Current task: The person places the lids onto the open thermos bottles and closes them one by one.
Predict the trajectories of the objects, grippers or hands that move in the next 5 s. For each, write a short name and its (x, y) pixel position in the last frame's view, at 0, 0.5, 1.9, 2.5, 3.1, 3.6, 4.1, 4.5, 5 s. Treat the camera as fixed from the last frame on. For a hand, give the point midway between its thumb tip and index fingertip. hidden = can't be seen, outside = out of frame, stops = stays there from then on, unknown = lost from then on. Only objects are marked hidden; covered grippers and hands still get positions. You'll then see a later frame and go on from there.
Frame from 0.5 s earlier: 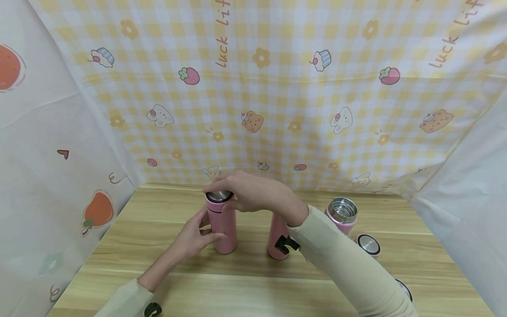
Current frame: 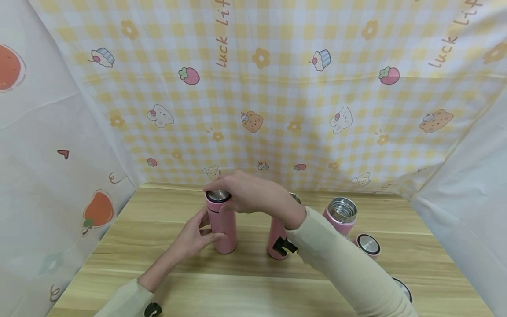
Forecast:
right hand: (210, 200) (208, 206) (211, 207) (216, 201) (216, 199) (216, 199) (219, 204) (215, 205) (214, 204)

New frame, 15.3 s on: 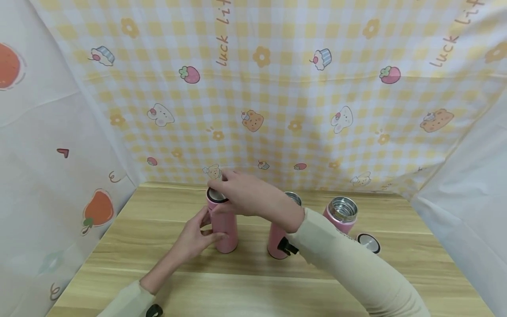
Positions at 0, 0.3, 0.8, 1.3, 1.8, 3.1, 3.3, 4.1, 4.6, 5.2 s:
left hand: (219, 220) (220, 220) (220, 220) (220, 220) (220, 221) (202, 229) (197, 241) (211, 287) (245, 259) (270, 233)
right hand: (209, 204) (216, 200) (217, 199) (215, 199) (213, 201) (260, 186) (292, 183) (372, 212) (381, 255) (381, 287)

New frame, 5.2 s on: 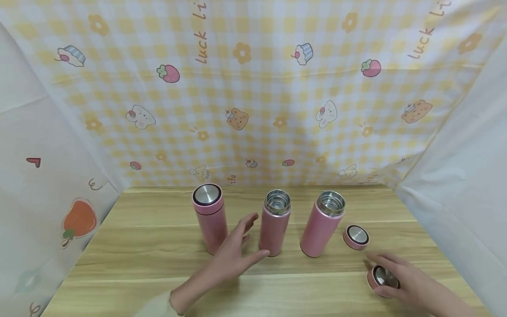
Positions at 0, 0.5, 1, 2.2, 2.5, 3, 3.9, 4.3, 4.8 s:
pink thermos lid with steel top: (383, 280) (384, 281) (383, 281) (361, 262) (338, 232) (300, 199) (278, 197) stops
left hand: (260, 233) (268, 221) stops
right hand: (370, 278) (369, 284) (369, 284) (348, 270) (323, 238) (287, 204) (269, 204) stops

